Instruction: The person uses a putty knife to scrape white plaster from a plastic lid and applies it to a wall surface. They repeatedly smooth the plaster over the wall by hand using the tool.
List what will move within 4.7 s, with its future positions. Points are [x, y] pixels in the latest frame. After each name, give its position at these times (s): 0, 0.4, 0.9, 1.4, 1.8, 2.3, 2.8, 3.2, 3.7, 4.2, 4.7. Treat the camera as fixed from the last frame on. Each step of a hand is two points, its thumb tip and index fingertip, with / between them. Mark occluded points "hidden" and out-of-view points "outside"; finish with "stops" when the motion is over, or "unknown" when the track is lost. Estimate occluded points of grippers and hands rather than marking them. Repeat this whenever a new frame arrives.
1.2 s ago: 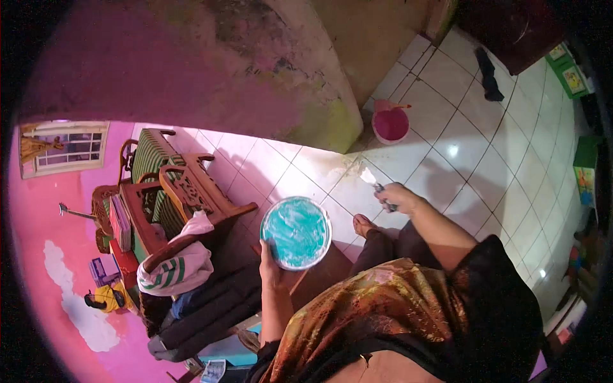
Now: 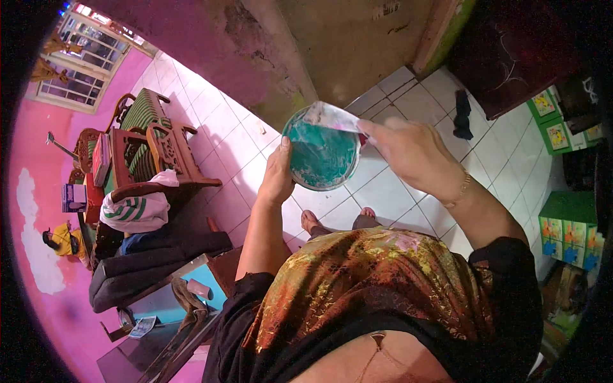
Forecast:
round teal plastic lid: [321, 149] [324, 144] [323, 142] [313, 137] [308, 139] [293, 160] [264, 192] [256, 199] [256, 198] [258, 200] [270, 195]
putty knife: [352, 124] [355, 124] [355, 134] [367, 147] [360, 167] [342, 103] [262, 48] [275, 68] [282, 84] [274, 95] [281, 83]
left hand: [279, 136]/[303, 142] [280, 133]/[303, 135] [286, 130]/[305, 135] [284, 134]/[303, 136] [275, 140]/[296, 138] [262, 163]/[281, 158] [237, 192]/[253, 192] [227, 197]/[245, 197] [229, 196]/[245, 197] [231, 196]/[247, 197] [242, 190]/[258, 192]
right hand: [381, 147]/[368, 134] [374, 147]/[365, 140] [377, 152]/[369, 144] [381, 154]/[382, 157] [376, 170]/[365, 171] [359, 124]/[345, 121] [273, 74]/[266, 50] [280, 93]/[277, 69] [280, 104]/[277, 78] [284, 110]/[273, 85] [289, 104]/[275, 77]

